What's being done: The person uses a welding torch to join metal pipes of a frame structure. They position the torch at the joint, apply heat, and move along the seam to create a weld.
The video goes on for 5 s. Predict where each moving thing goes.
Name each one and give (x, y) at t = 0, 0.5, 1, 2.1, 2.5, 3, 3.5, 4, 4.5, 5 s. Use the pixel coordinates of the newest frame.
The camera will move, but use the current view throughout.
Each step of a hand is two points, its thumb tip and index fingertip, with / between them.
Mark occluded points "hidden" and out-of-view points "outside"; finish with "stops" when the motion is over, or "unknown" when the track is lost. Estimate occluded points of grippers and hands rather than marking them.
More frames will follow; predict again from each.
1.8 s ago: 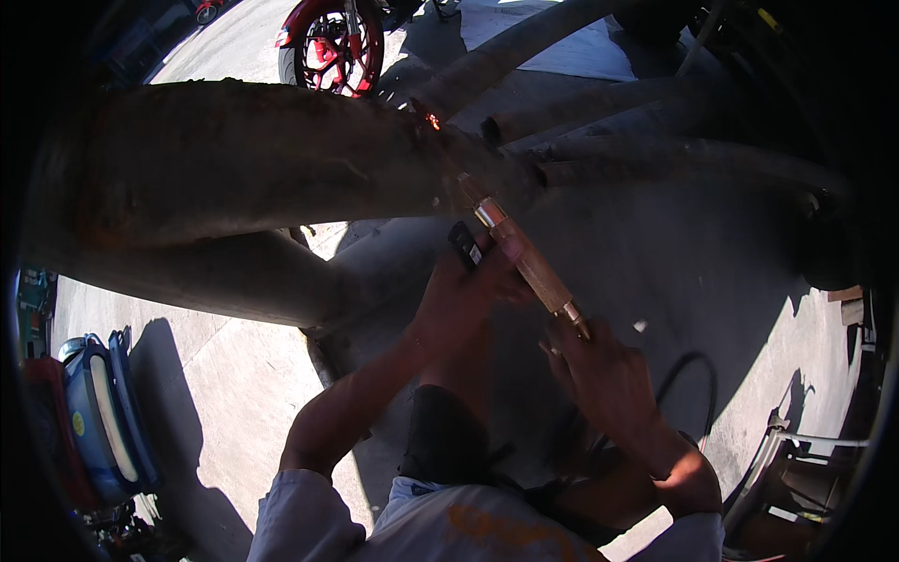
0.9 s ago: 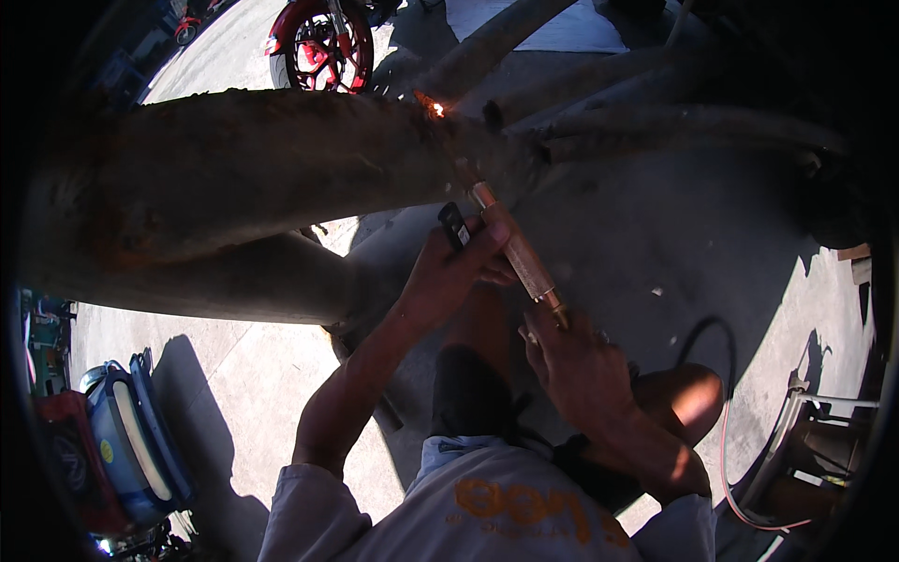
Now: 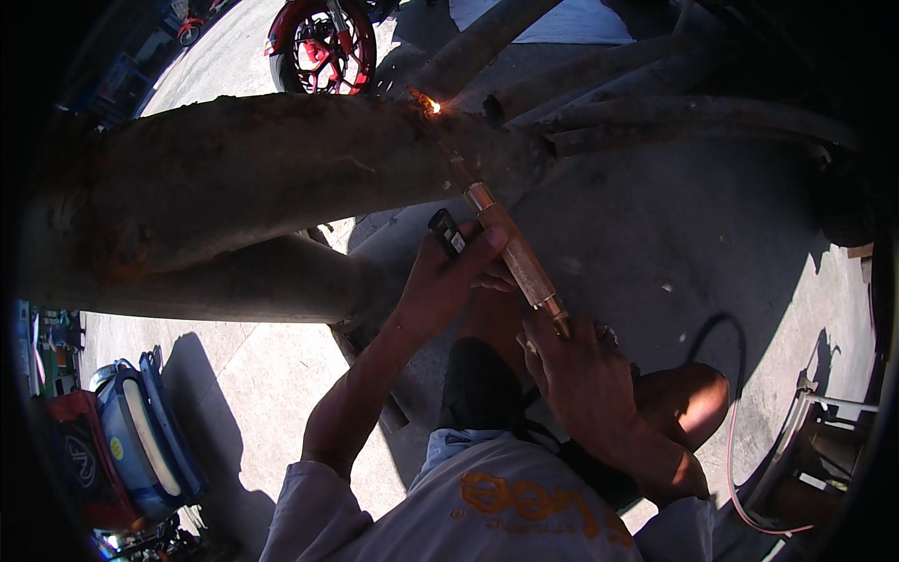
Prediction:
small black lighter: (448, 233) (451, 238) (454, 238) (458, 252) (458, 239) stops
left hand: (495, 230)/(508, 240) (499, 235)/(512, 242) (501, 234)/(514, 242) (505, 251)/(519, 252) (505, 237)/(519, 238) stops

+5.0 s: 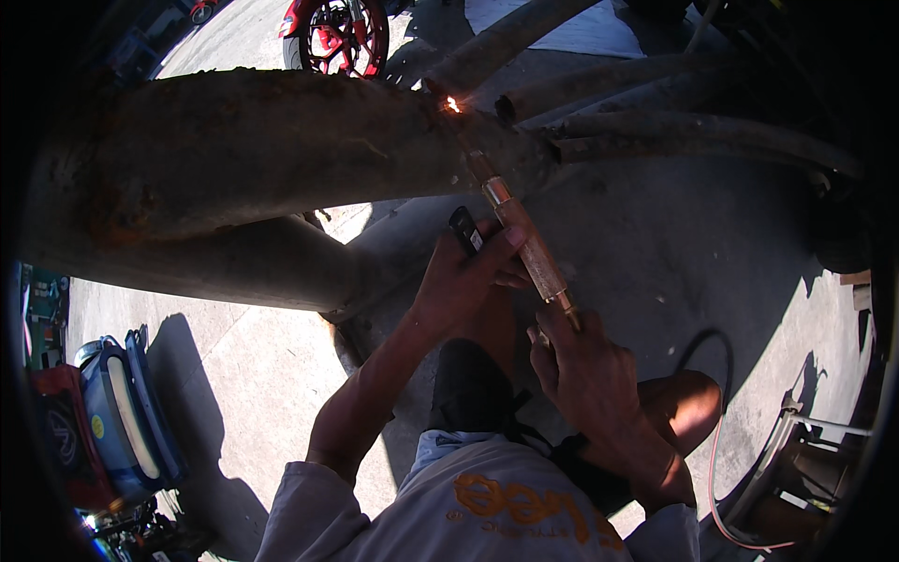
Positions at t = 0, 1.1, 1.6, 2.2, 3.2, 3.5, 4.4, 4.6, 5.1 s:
small black lighter: (466, 230) (467, 234) (466, 233) (465, 235) (232, 67) (229, 66) (204, 58) (204, 56) (213, 54)
left hand: (515, 231)/(527, 235) (516, 235)/(526, 238) (514, 235)/(526, 237) (516, 231)/(523, 245) (186, 101)/(205, 25) (199, 103)/(217, 33) (173, 78)/(198, 21) (175, 81)/(199, 23) (164, 89)/(191, 33)
right hand: (534, 345)/(543, 316) (534, 345)/(544, 322) (536, 350)/(543, 317) (535, 345)/(541, 318) (537, 341)/(549, 315) (535, 343)/(544, 315) (543, 326)/(552, 302) stops

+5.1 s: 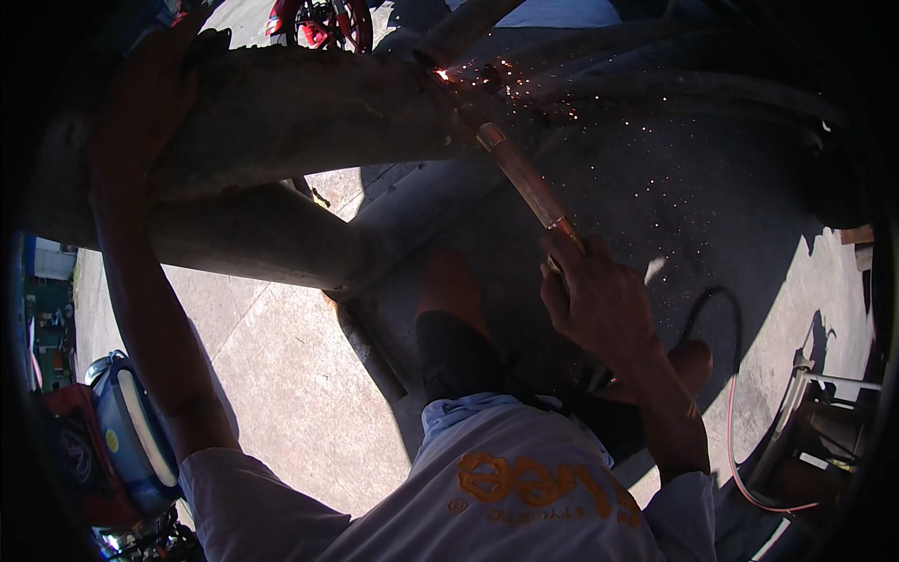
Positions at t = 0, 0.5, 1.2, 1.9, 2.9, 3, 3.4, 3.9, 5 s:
left hand: (166, 79)/(189, 27) (175, 64)/(203, 8) (176, 72)/(198, 20) (174, 78)/(197, 24) (176, 72)/(199, 19) (177, 72)/(201, 18) (177, 72)/(199, 19) (174, 73)/(198, 21) (173, 81)/(191, 31)
right hand: (550, 270)/(551, 239) (549, 268)/(551, 236) (541, 267)/(550, 238) (535, 269)/(545, 239) (525, 283)/(529, 250) (522, 281)/(528, 247) (528, 275)/(535, 247) (534, 272)/(546, 250) (538, 270)/(550, 246)

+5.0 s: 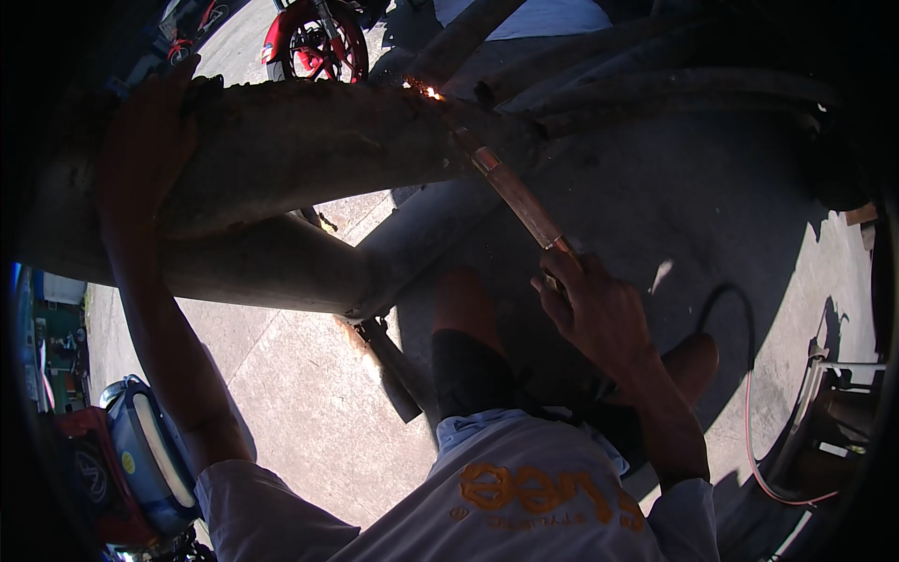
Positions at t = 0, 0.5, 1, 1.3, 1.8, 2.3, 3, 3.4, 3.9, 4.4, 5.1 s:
copper gas welding torch: (507, 185) (508, 186) (507, 185) (506, 185) (505, 186) (502, 187) (498, 190) (491, 190) (485, 190) (483, 189) (493, 191)

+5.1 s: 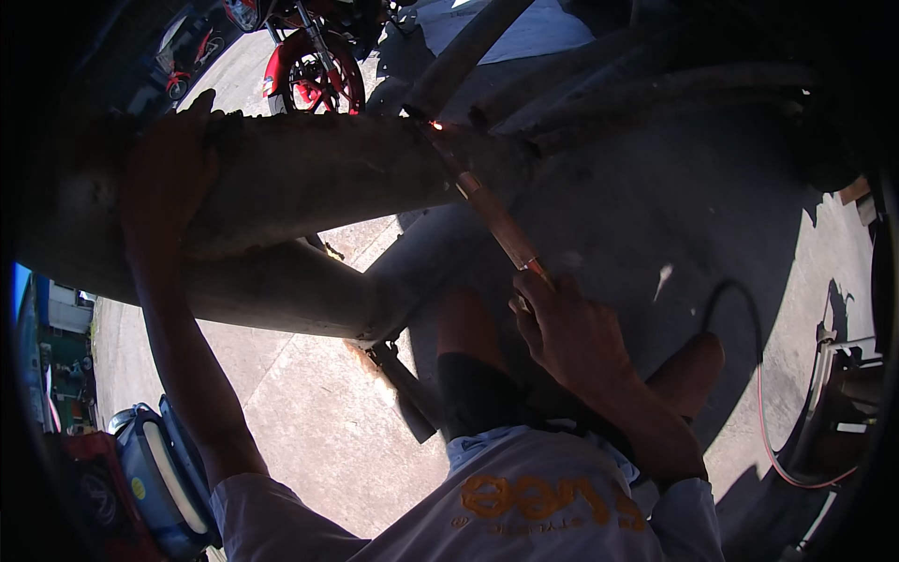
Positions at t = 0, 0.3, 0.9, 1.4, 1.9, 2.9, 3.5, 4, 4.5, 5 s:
left hand: (193, 143)/(208, 93) (191, 148)/(204, 98) (185, 159)/(203, 99) (187, 155)/(200, 100) (185, 151)/(202, 98) (201, 142)/(208, 95) (197, 145)/(205, 134) (196, 144)/(204, 131) (206, 134)/(211, 93) (204, 148)/(204, 134)

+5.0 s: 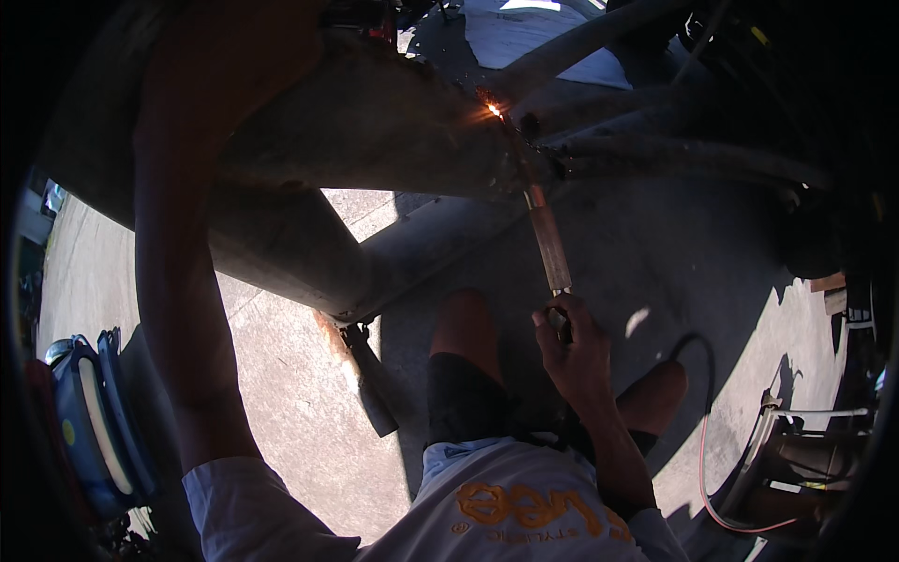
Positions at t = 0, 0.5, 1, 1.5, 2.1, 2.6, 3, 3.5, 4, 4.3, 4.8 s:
left hand: (279, 36)/(280, 23) (280, 25)/(288, 22) (274, 32)/(289, 23) (283, 33)/(296, 23) (274, 32)/outside (272, 33)/outside (271, 34)/outside (273, 34)/outside (268, 35)/outside (267, 35)/outside (281, 33)/outside

